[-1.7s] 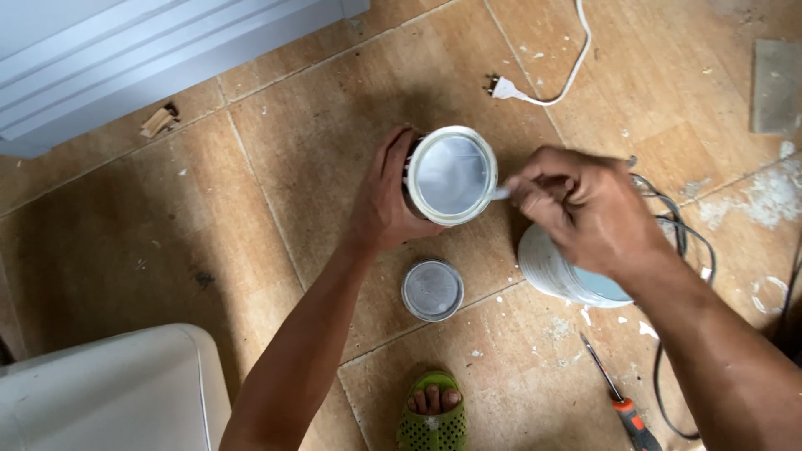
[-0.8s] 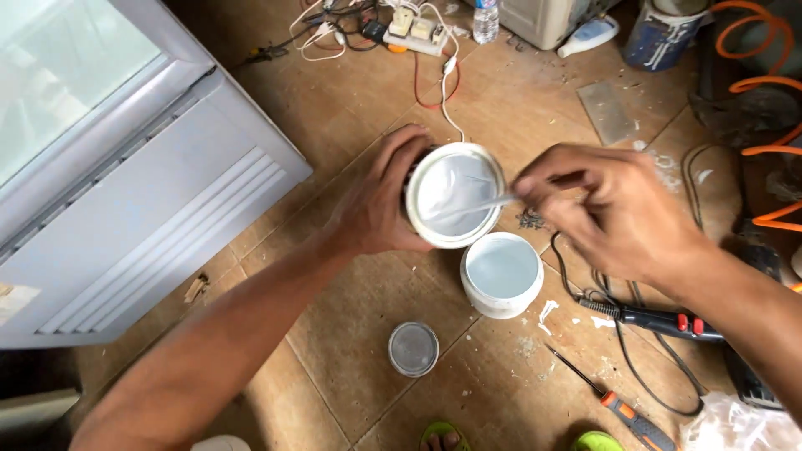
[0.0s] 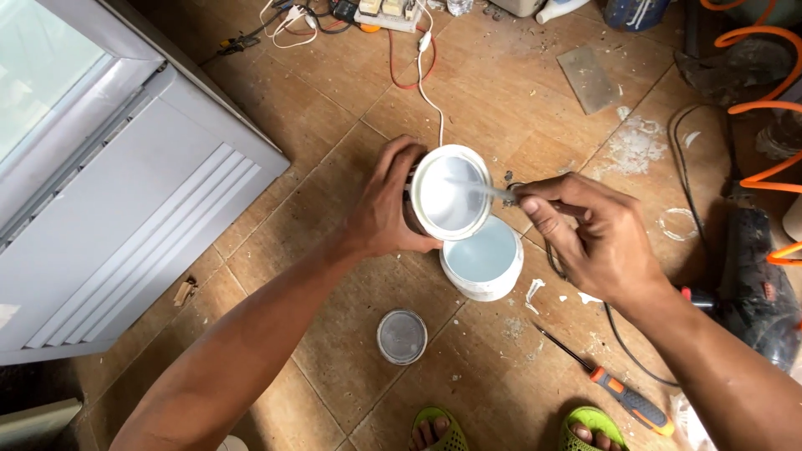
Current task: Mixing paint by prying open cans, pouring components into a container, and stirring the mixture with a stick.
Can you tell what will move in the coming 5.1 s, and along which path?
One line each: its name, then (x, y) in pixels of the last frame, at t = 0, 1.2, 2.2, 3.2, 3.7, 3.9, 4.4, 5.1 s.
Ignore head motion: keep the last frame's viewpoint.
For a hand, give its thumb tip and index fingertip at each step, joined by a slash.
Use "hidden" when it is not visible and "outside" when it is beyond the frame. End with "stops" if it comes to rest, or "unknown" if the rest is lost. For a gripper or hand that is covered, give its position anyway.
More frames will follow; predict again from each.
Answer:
open metal paint can: (449, 193) (442, 201) (435, 201) (435, 200) (431, 200) (426, 209) (349, 274) (333, 257)
thin paint-coated stirring stick: (516, 195) (503, 204) (487, 211) (493, 228) (497, 211) (491, 215) (384, 246) (391, 240)
left hand: (442, 240)/(426, 148) (435, 249)/(417, 157) (428, 245)/(411, 154) (432, 242)/(408, 156) (429, 247)/(406, 156) (427, 255)/(399, 163) (385, 303)/(322, 264) (368, 291)/(299, 244)
right hand: (523, 208)/(519, 202) (503, 203)/(509, 219) (494, 210)/(497, 218) (500, 221)/(506, 236) (504, 219)/(505, 226) (496, 219)/(505, 232) (391, 245)/(395, 244) (399, 236)/(407, 234)

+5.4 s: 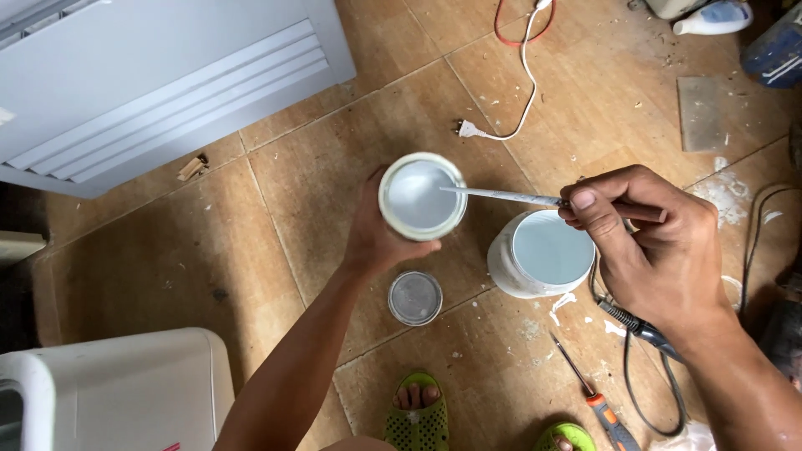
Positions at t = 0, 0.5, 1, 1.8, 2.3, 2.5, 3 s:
open metal paint can: (422, 198) (438, 196) (487, 169) (501, 161) (495, 161) (496, 166) (501, 173)
thin paint-coated stirring stick: (554, 202) (554, 201) (577, 183) (572, 192) (564, 191) (565, 218) (553, 228)
left hand: (438, 246)/(399, 167) (441, 247)/(412, 163) (487, 194)/(471, 120) (480, 203)/(481, 102) (495, 194)/(476, 110) (490, 203)/(476, 112) (494, 205)/(487, 117)
right hand: (572, 201)/(575, 204) (570, 208)/(570, 205) (582, 210)/(581, 187) (579, 217)/(574, 210) (564, 221)/(563, 223) (557, 234)/(560, 229) (564, 235)/(565, 247)

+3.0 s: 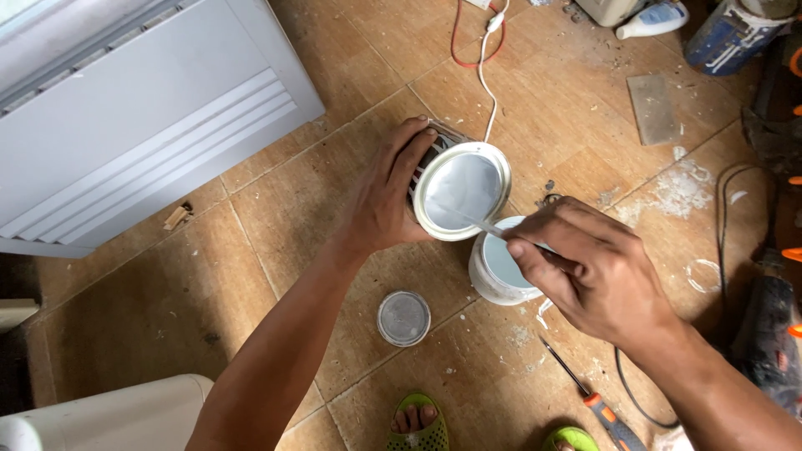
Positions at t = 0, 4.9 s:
open metal paint can: (456, 187) (469, 209)
thin paint-coated stirring stick: (506, 236) (527, 246)
left hand: (457, 217)/(432, 137) (460, 265)/(443, 168)

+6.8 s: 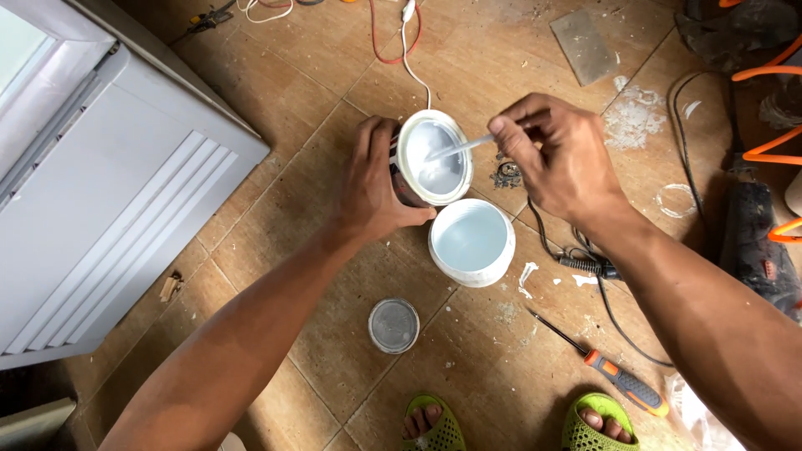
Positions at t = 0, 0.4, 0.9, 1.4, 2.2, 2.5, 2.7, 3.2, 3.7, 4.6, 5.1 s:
open metal paint can: (429, 160) (426, 151) (431, 153) (416, 151) (417, 158) (415, 157) (415, 155) (415, 160) (415, 162) (427, 190) (438, 202)
thin paint-coated stirring stick: (486, 139) (483, 140) (482, 124) (476, 137) (482, 159) (481, 164) (463, 149) (482, 159) (478, 151) (525, 188) (567, 214)
left hand: (428, 209)/(399, 123) (427, 200)/(391, 123) (430, 203)/(397, 124) (422, 203)/(386, 122) (419, 206)/(389, 122) (418, 207)/(387, 121) (421, 206)/(387, 122) (420, 211)/(387, 125) (420, 212)/(388, 128) (405, 215)/(438, 149) (408, 178)/(468, 164)
right hand: (499, 117)/(503, 136) (493, 114)/(491, 136) (494, 94)/(495, 114) (484, 110)/(481, 135) (490, 130)/(487, 151) (485, 146)/(484, 159) (475, 139)/(475, 148) (484, 135)/(488, 155) (485, 136)/(484, 148) (538, 181)/(532, 181) (594, 215)/(585, 215)

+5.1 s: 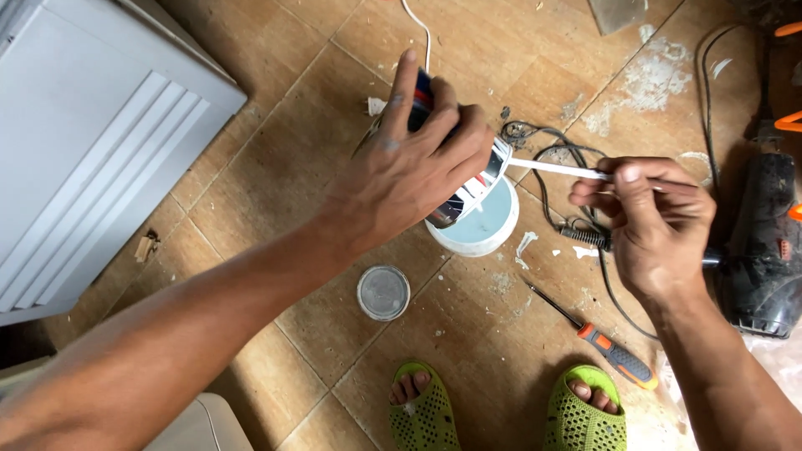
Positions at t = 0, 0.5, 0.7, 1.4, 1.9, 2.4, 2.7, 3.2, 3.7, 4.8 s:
open metal paint can: (445, 160) (460, 156) (461, 156) (456, 174) (487, 177) (476, 173) (490, 172) (486, 176) (463, 172) (457, 176)
thin paint-coated stirring stick: (591, 174) (613, 201) (611, 202) (628, 214) (647, 236) (624, 231) (613, 234) (612, 234) (613, 230) (624, 235)
left hand: (412, 133)/(480, 115) (468, 159)/(511, 137) (461, 158)/(510, 132) (404, 219)/(487, 134) (428, 229)/(500, 134) (486, 175)/(519, 152) (492, 178)/(489, 150) (483, 186)/(482, 161) (447, 235)/(447, 173) (407, 216)/(489, 124)
right hand: (622, 175)/(612, 175) (647, 188)/(633, 196) (644, 191)/(628, 197) (655, 204)/(649, 205) (667, 236)/(665, 238) (665, 223)/(640, 229) (647, 222)/(622, 229) (644, 222)/(620, 229) (662, 222)/(640, 230) (633, 240)/(631, 240)

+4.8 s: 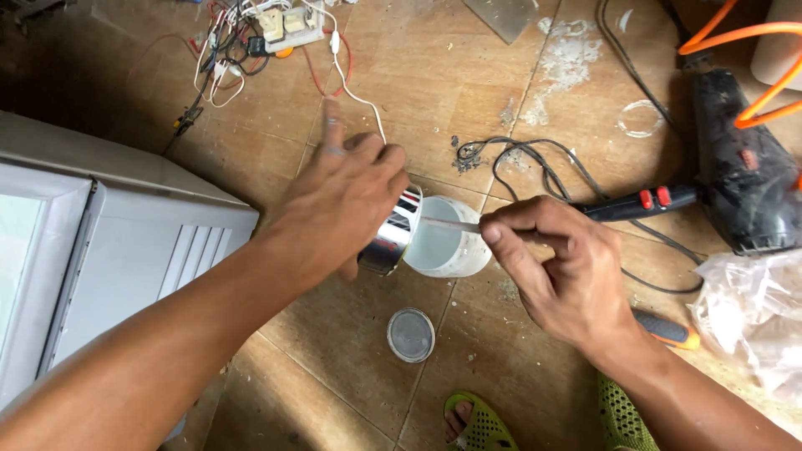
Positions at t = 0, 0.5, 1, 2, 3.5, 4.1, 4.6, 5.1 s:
open metal paint can: (370, 222) (391, 220) (384, 219) (390, 223) (291, 149) (297, 159) (356, 211) (381, 211)
thin paint-coated stirring stick: (484, 229) (518, 228) (515, 226) (521, 218) (421, 192) (428, 203) (506, 191) (517, 220)
left hand: (343, 268)/(377, 173) (376, 217)/(413, 186) (380, 247)/(417, 179) (380, 277)/(404, 193) (307, 143)/(309, 143) (285, 158)/(324, 133) (327, 250)/(377, 166) (374, 211)/(388, 201)
right hand: (490, 231)/(494, 231) (521, 207)/(516, 222) (522, 200)/(516, 216) (534, 200)/(532, 208) (427, 211)/(428, 190) (432, 198)/(435, 199) (520, 174)/(512, 187) (540, 193)/(527, 210)

